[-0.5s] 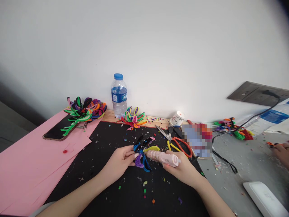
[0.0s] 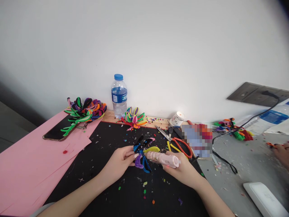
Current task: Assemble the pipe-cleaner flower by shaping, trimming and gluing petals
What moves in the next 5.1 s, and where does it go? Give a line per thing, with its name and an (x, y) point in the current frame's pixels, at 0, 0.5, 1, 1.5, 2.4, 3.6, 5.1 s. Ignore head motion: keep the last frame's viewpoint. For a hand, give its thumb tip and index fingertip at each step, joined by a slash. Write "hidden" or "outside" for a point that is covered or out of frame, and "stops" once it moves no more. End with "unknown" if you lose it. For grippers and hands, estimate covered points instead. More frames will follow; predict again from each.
multicolored pipe-cleaner flower: (142, 153) (142, 153) (142, 153) (142, 153) (143, 156) (143, 157) (145, 159)
left hand: (140, 154)/(144, 150) (141, 155)/(144, 150) (141, 155)/(144, 150) (140, 155)/(144, 150) (141, 157)/(146, 152) (142, 157)/(146, 151) (143, 160)/(149, 155)

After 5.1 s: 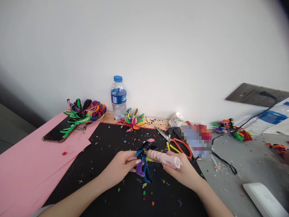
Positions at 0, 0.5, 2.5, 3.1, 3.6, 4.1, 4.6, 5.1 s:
multicolored pipe-cleaner flower: (144, 160) (141, 152) (135, 143) (135, 141) (139, 146) (141, 149) (143, 155) (144, 158)
pale pink glue gun: (164, 159) (182, 151) (230, 155) (228, 157) stops
left hand: (143, 161)/(148, 156) (139, 154)/(141, 154) (132, 145)/(136, 142) (133, 144)/(136, 142) (137, 148)/(139, 148) (139, 152)/(141, 153) (142, 157)/(146, 153) (142, 159)/(147, 154)
right hand: (165, 164)/(173, 166) (178, 157)/(176, 155) (223, 146)/(220, 144) (163, 134)/(159, 132) (161, 132)/(159, 134) (167, 136)/(163, 137) (153, 152)/(148, 152) (150, 154)/(146, 153)

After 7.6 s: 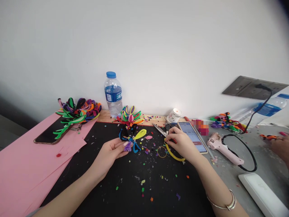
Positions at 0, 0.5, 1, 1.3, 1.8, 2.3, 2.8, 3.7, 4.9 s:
multicolored pipe-cleaner flower: (132, 140) (133, 141) (137, 146) (139, 148) (141, 154) (141, 154) (141, 154) (135, 143) (135, 144)
left hand: (129, 142)/(132, 141) (129, 143)/(132, 140) (134, 148)/(137, 145) (135, 150)/(139, 148) (139, 155)/(143, 154) (139, 155)/(143, 153) (140, 156)/(143, 152) (132, 145)/(135, 143) (132, 146)/(135, 144)
right hand: (168, 140)/(167, 142) (168, 142)/(167, 145) (164, 138)/(163, 140) (162, 142)/(159, 143) (151, 150)/(147, 152) (149, 151)/(146, 152) (149, 151)/(145, 152) (165, 140)/(163, 140) (151, 150)/(148, 149)

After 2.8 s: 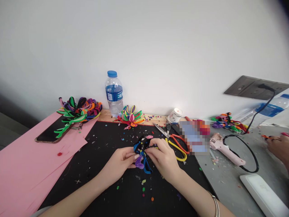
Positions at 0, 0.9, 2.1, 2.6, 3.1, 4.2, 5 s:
multicolored pipe-cleaner flower: (142, 154) (136, 143) (136, 144) (137, 146) (141, 151) (141, 150) (136, 144)
left hand: (141, 155)/(144, 152) (133, 145)/(136, 143) (133, 145)/(136, 144) (134, 147)/(137, 146) (139, 153)/(143, 148) (138, 152)/(142, 148) (132, 145)/(136, 142)
right hand: (150, 151)/(146, 152) (166, 140)/(164, 140) (152, 150)/(149, 149) (154, 147)/(151, 149) (152, 151)/(147, 152) (152, 153)/(145, 152) (164, 150)/(161, 153)

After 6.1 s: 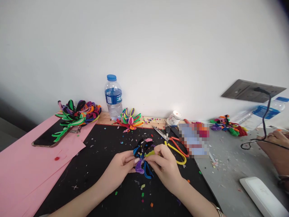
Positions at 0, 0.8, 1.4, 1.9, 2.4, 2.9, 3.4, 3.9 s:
multicolored pipe-cleaner flower: (143, 158) (142, 157) (140, 153) (131, 140) (136, 147) (143, 160) stops
left hand: (141, 159)/(145, 155) (141, 158)/(145, 153) (137, 154)/(141, 150) (127, 143)/(131, 141) (133, 149)/(137, 145) (142, 161)/(145, 159) (142, 161)/(146, 156) (141, 160)/(146, 155)
right hand: (151, 158)/(146, 159) (151, 159)/(146, 159) (156, 154)/(152, 154) (150, 167)/(147, 167) (153, 158)/(149, 160) (148, 160)/(145, 162) (148, 161)/(145, 160) (147, 162)/(143, 158)

